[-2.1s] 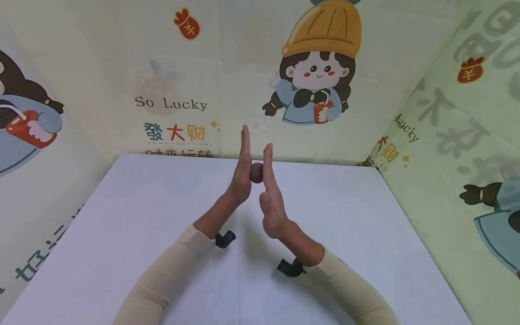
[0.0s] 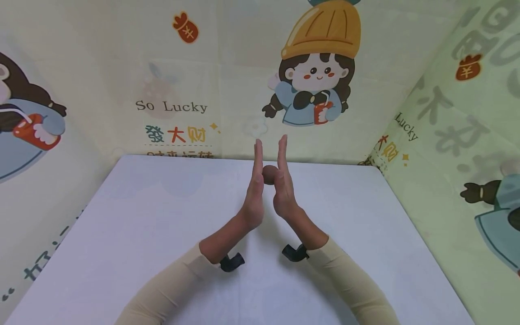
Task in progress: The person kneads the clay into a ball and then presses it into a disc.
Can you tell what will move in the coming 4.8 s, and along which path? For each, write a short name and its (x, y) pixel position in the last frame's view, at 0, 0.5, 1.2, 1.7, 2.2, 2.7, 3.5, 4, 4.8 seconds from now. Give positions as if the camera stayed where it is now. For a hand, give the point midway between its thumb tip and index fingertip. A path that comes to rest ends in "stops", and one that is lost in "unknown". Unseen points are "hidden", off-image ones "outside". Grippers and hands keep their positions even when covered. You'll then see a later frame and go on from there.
brown clay ball: (271, 175) (264, 175) (254, 176) (252, 178) (257, 179) (268, 181) (272, 177) (259, 178) (265, 178)
left hand: (259, 157) (248, 147) (235, 134) (233, 134) (246, 141) (260, 155) (263, 158) (244, 139) (254, 147)
right hand: (282, 153) (275, 163) (264, 179) (261, 187) (266, 182) (278, 168) (286, 155) (270, 171) (276, 168)

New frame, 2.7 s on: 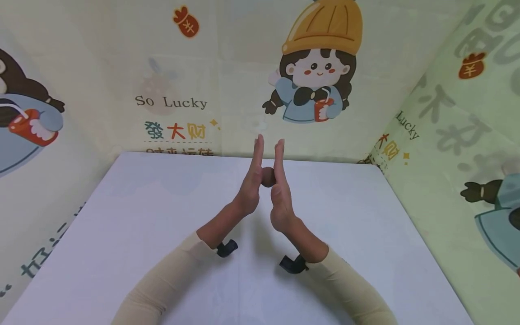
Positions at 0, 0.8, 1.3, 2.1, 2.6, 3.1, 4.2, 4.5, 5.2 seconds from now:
brown clay ball: (268, 177) (272, 173) (259, 174) (265, 174) (275, 175) (282, 177) (263, 176) (263, 176) hidden
left hand: (260, 151) (263, 154) (244, 135) (255, 143) (268, 156) (273, 164) (250, 141) (252, 142) (253, 159)
right hand: (278, 164) (286, 151) (271, 167) (276, 164) (288, 148) (297, 143) (274, 161) (269, 160) (276, 182)

